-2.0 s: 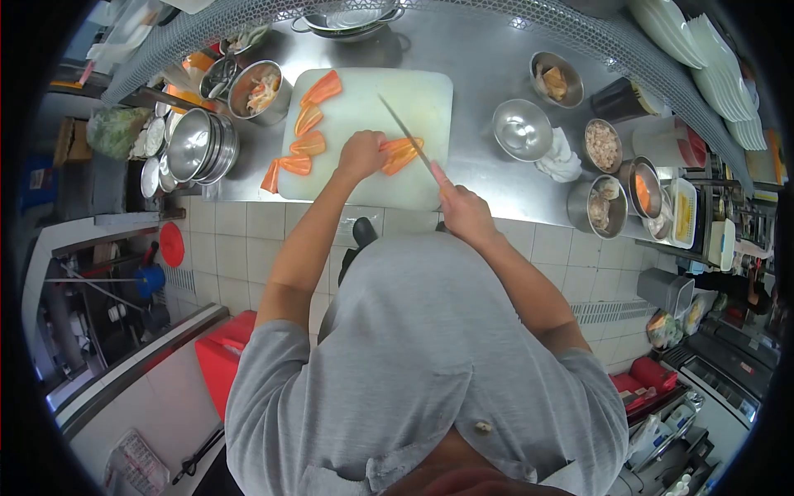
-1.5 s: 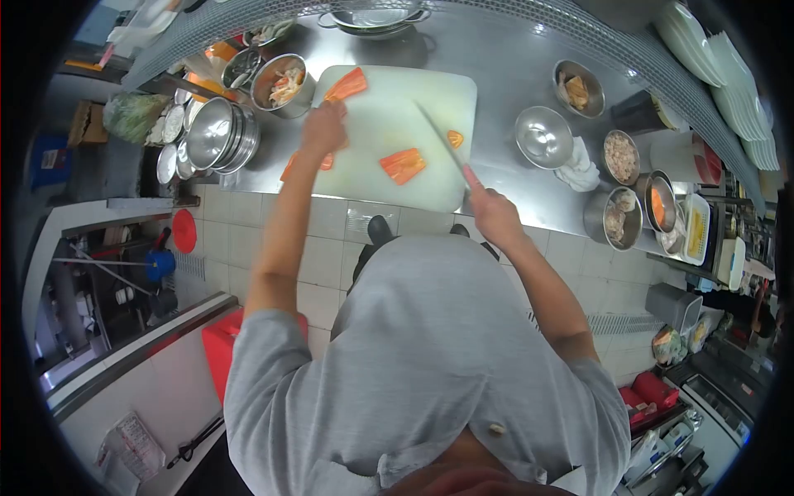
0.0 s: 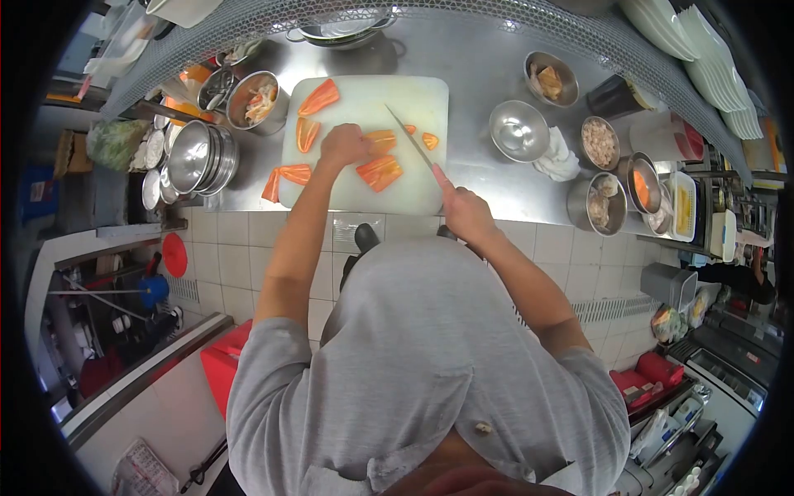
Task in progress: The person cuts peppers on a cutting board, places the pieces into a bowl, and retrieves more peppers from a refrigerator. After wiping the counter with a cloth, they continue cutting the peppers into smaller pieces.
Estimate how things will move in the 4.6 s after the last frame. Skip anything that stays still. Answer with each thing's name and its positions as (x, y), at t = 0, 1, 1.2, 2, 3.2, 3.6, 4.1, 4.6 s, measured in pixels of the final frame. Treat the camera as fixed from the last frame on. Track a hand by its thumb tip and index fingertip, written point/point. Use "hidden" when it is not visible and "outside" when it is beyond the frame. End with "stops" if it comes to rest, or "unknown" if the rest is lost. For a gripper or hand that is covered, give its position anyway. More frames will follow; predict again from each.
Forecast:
chef's knife with yellow handle: (419, 149) (463, 172) (464, 183) (457, 167) (442, 138) (438, 148) (443, 156) (431, 153)
long red-orange pepper piece: (320, 97) (320, 97) (320, 97) (341, 83) (416, 133) (395, 137) stops
small orange pepper tip: (429, 141) (430, 141) (497, 125) (512, 138) (512, 138) (512, 138) (512, 138) hidden
left hand: (370, 142)/(356, 139) (428, 139)/(426, 132) (490, 122)/(482, 111) (341, 92)/(337, 91) (395, 133)/(394, 121) (401, 121)/(396, 107) (479, 122)/(474, 109) (302, 135)/(306, 122)
right hand: (447, 201)/(439, 166) (477, 224)/(482, 189) (476, 224)/(480, 189) (473, 219)/(477, 183) (462, 202)/(464, 166) (469, 208)/(458, 168) (470, 215)/(461, 173) (461, 207)/(453, 173)

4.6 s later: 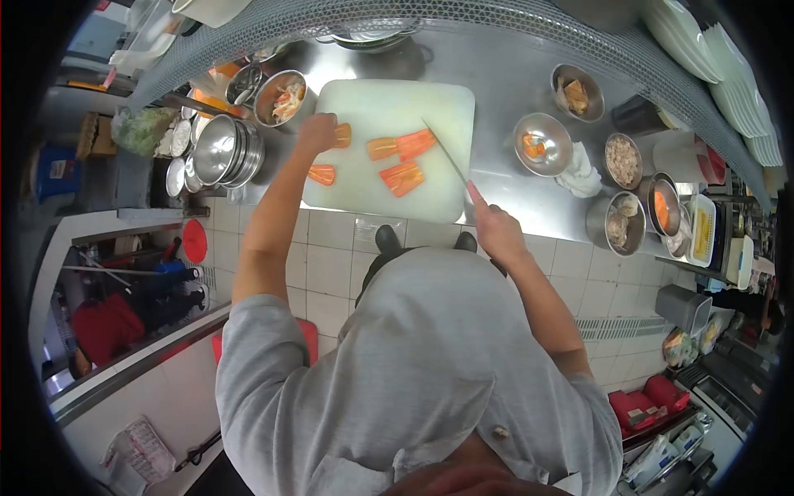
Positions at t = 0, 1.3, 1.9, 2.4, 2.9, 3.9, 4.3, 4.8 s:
chef's knife with yellow handle: (453, 162) (462, 148) (465, 158) (470, 171) (477, 183) (447, 150) (478, 152) (460, 151)
orange pepper piece with pale ribs: (340, 135) (435, 123) (403, 119) stops
tapered orange pepper piece: (323, 175) (323, 175) (323, 175) (323, 175) (323, 175) (332, 146) (442, 134) (440, 141)
left hand: (328, 135)/(332, 123) (427, 127)/(415, 125) (462, 113)/(454, 103) (487, 123)/(487, 113) (514, 157)/(507, 151) (332, 139)/(331, 134) (431, 134)/(422, 136) (421, 144)/(415, 146)
right hand: (479, 218)/(473, 184) (476, 202)/(478, 165) (492, 228)/(483, 186) (492, 227)/(484, 186) (501, 237)/(494, 197) (469, 204)/(470, 169) (486, 207)/(493, 173) (477, 211)/(474, 173)

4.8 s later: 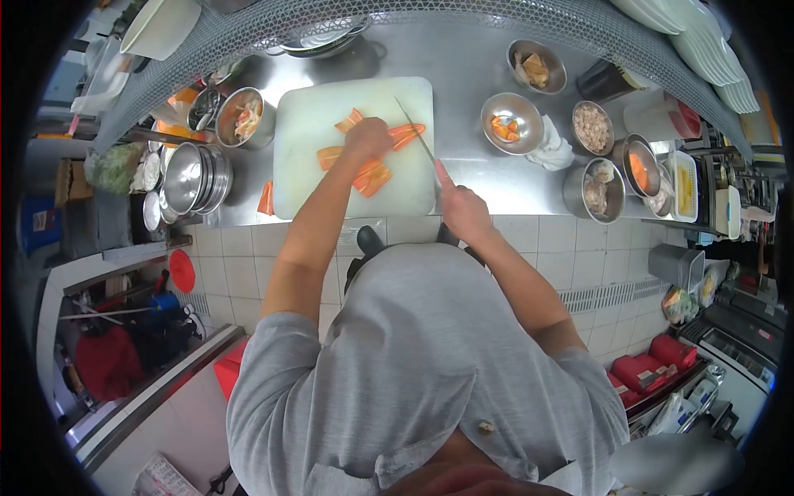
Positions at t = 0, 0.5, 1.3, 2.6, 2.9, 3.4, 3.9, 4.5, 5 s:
chef's knife with yellow handle: (422, 141) (427, 152) (401, 142) (449, 142) (463, 152) (437, 143) (420, 142) (448, 169) (438, 181)
broad orange pepper piece: (371, 179) (371, 179) (371, 179) (371, 179) (371, 179) (371, 179) (345, 155) (333, 144) (333, 144)
short yellow-orange pepper piece: (329, 157) (329, 157) (329, 157) (329, 157) (329, 157) (309, 157) (293, 157) stops
long red-orange pepper piece: (361, 154) (361, 154) (361, 154) (361, 154) (361, 154) (361, 154) (332, 141) (320, 127) (320, 127)
tapered orange pepper piece: (402, 135) (370, 131) stops
tapered red-orange pepper piece: (266, 200) (266, 200) (267, 199) (380, 148) (380, 146) (380, 146) (380, 146) (399, 149) (407, 150)
left hand: (383, 141)/(378, 143) (425, 131)/(423, 120) (265, 198)/(255, 199) (406, 141)/(397, 127) (439, 140)/(433, 136) (355, 157)/(332, 129) (336, 161)/(322, 139) (393, 148)/(384, 143) (400, 150)/(395, 148)
right hand: (448, 200)/(440, 162) (455, 206)/(440, 167) (436, 195)/(424, 160) (457, 192)/(461, 156) (473, 206)/(481, 172) (460, 198)/(461, 161) (443, 188)/(442, 158) (460, 212)/(469, 182) (458, 222)/(459, 192)

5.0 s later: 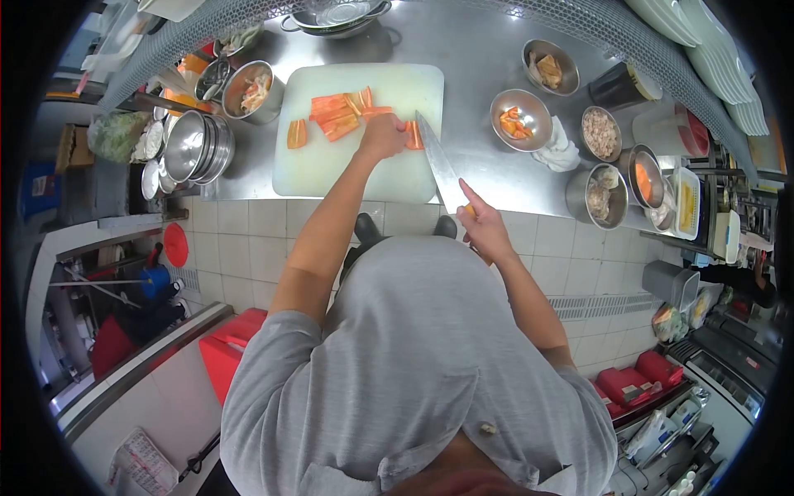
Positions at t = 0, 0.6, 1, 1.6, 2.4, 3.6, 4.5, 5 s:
chef's knife with yellow handle: (442, 169) (434, 160) (434, 157) (442, 180) (441, 191) (413, 171) (416, 184) (410, 180)
short yellow-orange pepper piece: (298, 134) (298, 134) (298, 134) (298, 134) (298, 134) (374, 147) stops
tapered red-orange pepper piece: (413, 135) (410, 134) (409, 133) (414, 130) (383, 124) stops
left hand: (407, 135)/(401, 133) (405, 137)/(399, 138) (403, 135)/(397, 140) (401, 132)/(399, 141) (364, 126)/(363, 125) (366, 147)/(355, 139) (373, 149)/(363, 146) (371, 151)/(367, 151)
right hand: (459, 211)/(462, 182) (454, 204)/(457, 176) (453, 198)/(455, 170) (465, 219)/(464, 190) (468, 235)/(468, 204) (445, 217)/(443, 186) (442, 224)/(440, 192) (436, 217)/(434, 190)

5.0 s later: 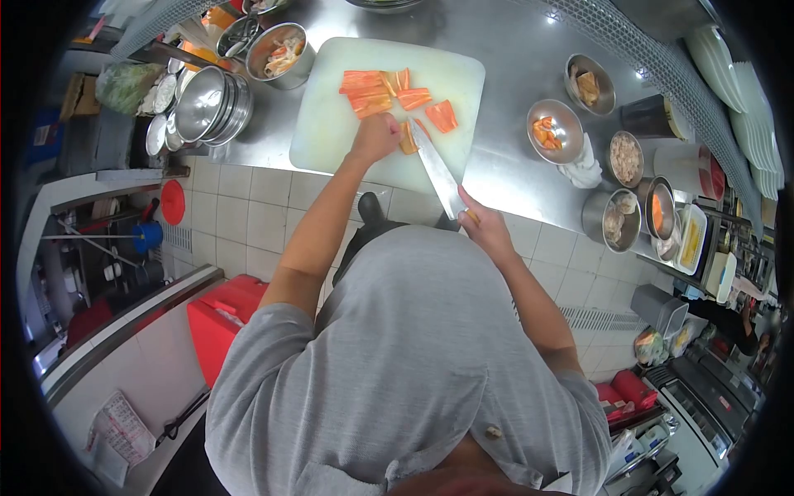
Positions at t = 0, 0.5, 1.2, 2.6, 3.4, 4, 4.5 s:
chef's knife with yellow handle: (439, 174) (440, 180) (444, 195) (445, 186) (445, 196) (447, 165) (450, 165)
broad orange pepper piece: (371, 103) (371, 103) (371, 103) (371, 103) (371, 103) (375, 105) (387, 127)
short yellow-orange pepper piece: (409, 136) (410, 137) (412, 138) (410, 135) (410, 135) (403, 129) (414, 118)
left hand: (400, 136)/(396, 135) (398, 133)/(395, 134) (396, 132)/(394, 132) (387, 118)/(388, 114) (346, 96)/(349, 92) (356, 101)/(350, 95) (380, 131)/(367, 118)
right hand: (460, 215)/(461, 188) (463, 222)/(464, 193) (478, 236)/(471, 208) (473, 227)/(471, 199) (479, 242)/(475, 211) (476, 218)/(475, 187) (472, 215)/(474, 186)

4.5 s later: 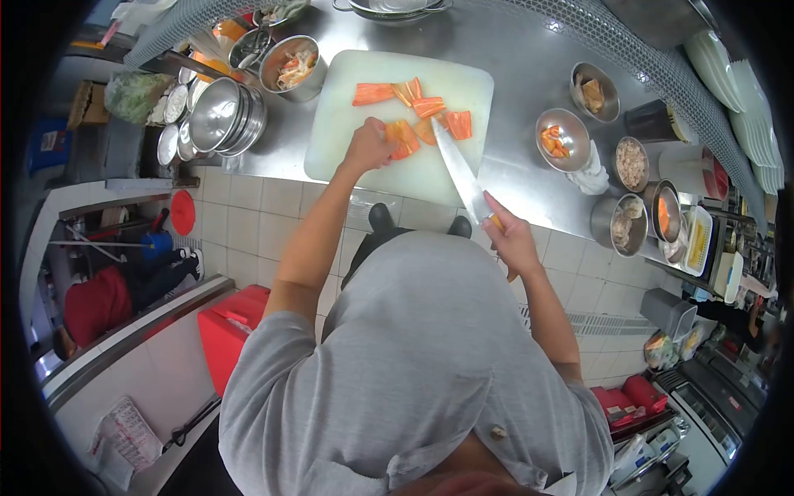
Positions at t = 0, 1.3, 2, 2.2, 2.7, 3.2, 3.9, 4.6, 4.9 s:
chef's knife with yellow handle: (463, 175) (439, 189) (445, 200) (450, 192) (446, 191) (429, 180) (468, 174) (451, 176) (451, 175)
broad orange pepper piece: (401, 139) (397, 142) (399, 140) (401, 142) (399, 140) (398, 137) (456, 124) stops
orange pepper piece with pale ribs: (407, 91) (407, 91) (407, 91) (407, 91) (407, 91) (411, 88) (393, 126) (401, 135) (401, 135)
left hand: (394, 142)/(381, 129) (387, 142)/(386, 133) (387, 138)/(381, 125) (399, 140)/(384, 138) (327, 96)/(320, 92) (401, 85)/(405, 70) (384, 126)/(376, 121) (389, 126)/(388, 121) (389, 127)/(387, 122)
right hand: (485, 223)/(487, 195) (464, 231)/(463, 203) (475, 241)/(471, 214) (479, 237)/(477, 207) (480, 237)/(477, 207) (458, 215)/(451, 187) (490, 218)/(492, 190) (472, 212)/(472, 185) (470, 212)/(471, 185)

